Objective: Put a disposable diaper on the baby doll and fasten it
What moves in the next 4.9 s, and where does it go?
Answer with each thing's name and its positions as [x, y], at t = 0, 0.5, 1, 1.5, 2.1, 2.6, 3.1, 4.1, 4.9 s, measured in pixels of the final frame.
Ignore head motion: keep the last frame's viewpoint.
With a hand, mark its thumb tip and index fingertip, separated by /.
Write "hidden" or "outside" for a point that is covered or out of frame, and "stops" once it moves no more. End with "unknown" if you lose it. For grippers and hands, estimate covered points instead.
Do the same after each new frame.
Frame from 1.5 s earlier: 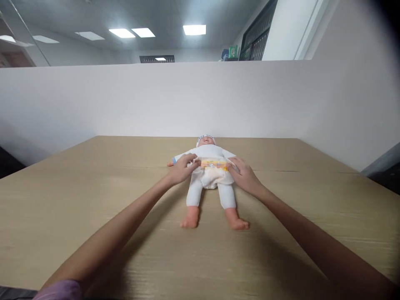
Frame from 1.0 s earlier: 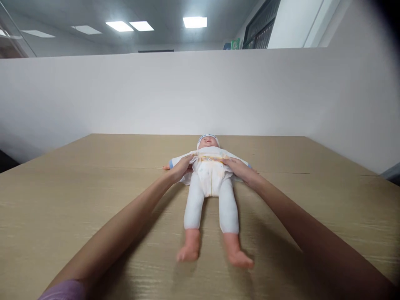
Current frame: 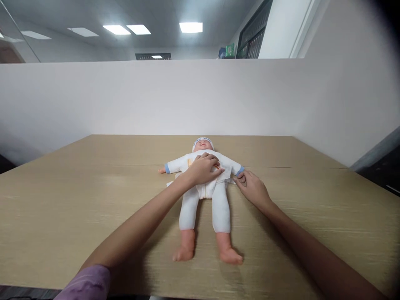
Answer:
white disposable diaper with orange band: [206, 183] [205, 186] [206, 186] [203, 185] [202, 179] [199, 180] [197, 185] [198, 179] [203, 180]
left hand: [224, 170]/[221, 168] [226, 177]/[222, 168] [225, 179]/[222, 167] [220, 181]/[220, 156] [191, 166]/[186, 173] [177, 182]/[171, 184] [177, 165]/[174, 175] [182, 168]/[180, 163] [203, 197]/[193, 201]
right hand: [236, 178]/[239, 179] [233, 181]/[240, 181] [235, 170]/[240, 180] [211, 165]/[214, 166] [218, 178]/[210, 166] [202, 172]/[197, 167] [185, 174]/[183, 170] [206, 163]/[197, 156] [209, 200]/[213, 205]

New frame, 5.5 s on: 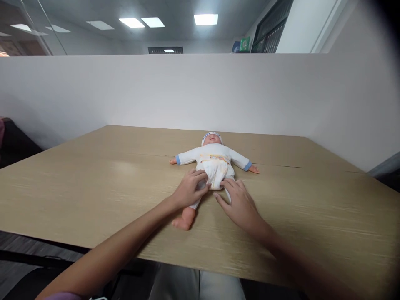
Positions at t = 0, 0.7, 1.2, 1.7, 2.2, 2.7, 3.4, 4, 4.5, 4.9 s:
left hand: [211, 185]/[206, 189] [211, 185]/[205, 180] [211, 184]/[207, 182] [208, 178]/[207, 176] [209, 178]/[208, 178] [206, 173]/[206, 177] [203, 170]/[205, 176] [201, 169]/[203, 174] [201, 169]/[202, 174] [202, 170]/[199, 176]
right hand: [217, 194]/[218, 189] [220, 186]/[225, 182] [221, 185]/[223, 187] [221, 185]/[223, 187] [219, 184]/[225, 191] [225, 179]/[225, 186] [225, 177]/[223, 178] stops

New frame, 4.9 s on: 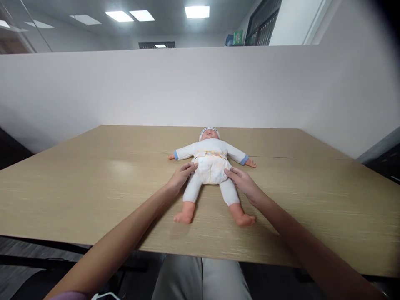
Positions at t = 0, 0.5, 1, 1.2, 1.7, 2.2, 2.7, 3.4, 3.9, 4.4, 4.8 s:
left hand: [200, 164]/[197, 170] [201, 165]/[192, 167] [201, 164]/[194, 164] [200, 165]/[196, 166] [198, 165]/[199, 168] [198, 165]/[198, 170] [200, 165]/[199, 170] [204, 166]/[204, 171] [210, 175]/[206, 177] [211, 176]/[207, 177] [211, 180]/[204, 180]
right hand: [223, 170]/[220, 170] [222, 170]/[221, 170] [222, 170]/[221, 173] [222, 170]/[222, 173] [222, 170]/[221, 173] [223, 170]/[223, 174] [223, 170]/[223, 173] [220, 173]/[218, 174] [219, 172]/[218, 173] [215, 177]/[218, 178] [214, 178]/[217, 176]

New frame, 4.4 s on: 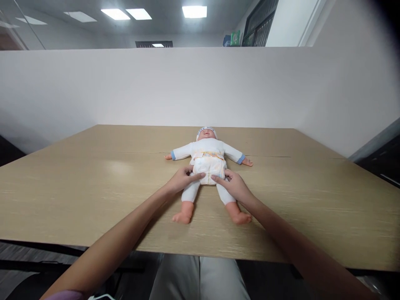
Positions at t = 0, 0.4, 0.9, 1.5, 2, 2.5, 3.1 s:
baby doll in white outfit: [208, 157] [208, 157] [208, 157] [208, 157] [208, 157] [209, 159] [211, 166]
white disposable diaper with orange band: [209, 168] [209, 168] [209, 167] [210, 168] [208, 168] [211, 168] [215, 177]
left hand: [208, 175]/[204, 177] [208, 179]/[202, 179] [205, 173]/[205, 173] [194, 162]/[195, 168] [191, 164]/[188, 168] [188, 156]/[185, 146] [191, 158]/[184, 157]
right hand: [212, 176]/[215, 178] [212, 177]/[214, 176] [212, 176]/[215, 176] [228, 167]/[226, 174] [224, 171]/[226, 172] [230, 157]/[234, 148] [227, 160]/[228, 157]

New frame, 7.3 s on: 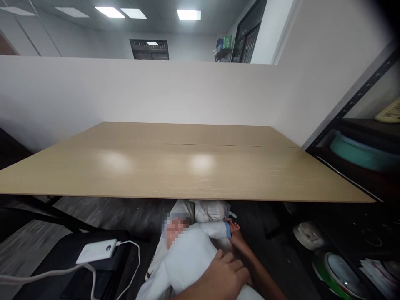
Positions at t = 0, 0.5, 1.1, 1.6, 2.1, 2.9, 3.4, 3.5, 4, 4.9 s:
baby doll in white outfit: [195, 262] [197, 262] [194, 263] [194, 256] [192, 266] [210, 217] [205, 183] [206, 179] [204, 158] [202, 142]
left hand: [246, 293]/[242, 278] [246, 292]/[245, 282] outside/[250, 282] [220, 289]/[222, 260] [160, 281]/[153, 253] [171, 205]/[176, 191] [177, 172]/[172, 168] [176, 169]/[172, 167] [181, 152]/[176, 151] [176, 143]/[174, 139]

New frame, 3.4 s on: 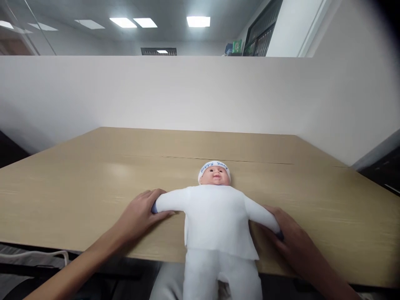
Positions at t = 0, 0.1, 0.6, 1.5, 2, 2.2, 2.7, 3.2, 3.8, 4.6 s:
baby doll in white outfit: [219, 233] [218, 223] [215, 181] [212, 157] [211, 154] stops
left hand: [173, 210]/[168, 200] [173, 203]/[168, 196] [183, 172]/[176, 169] [177, 156]/[175, 151] [176, 155]/[175, 150] [176, 156]/[175, 151] [172, 154]/[172, 154] stops
right hand: [264, 225]/[260, 211] [259, 216]/[256, 203] [243, 178]/[242, 171] [242, 161]/[244, 154] [242, 158]/[243, 152] [242, 159]/[242, 152] [248, 160]/[250, 157] stops

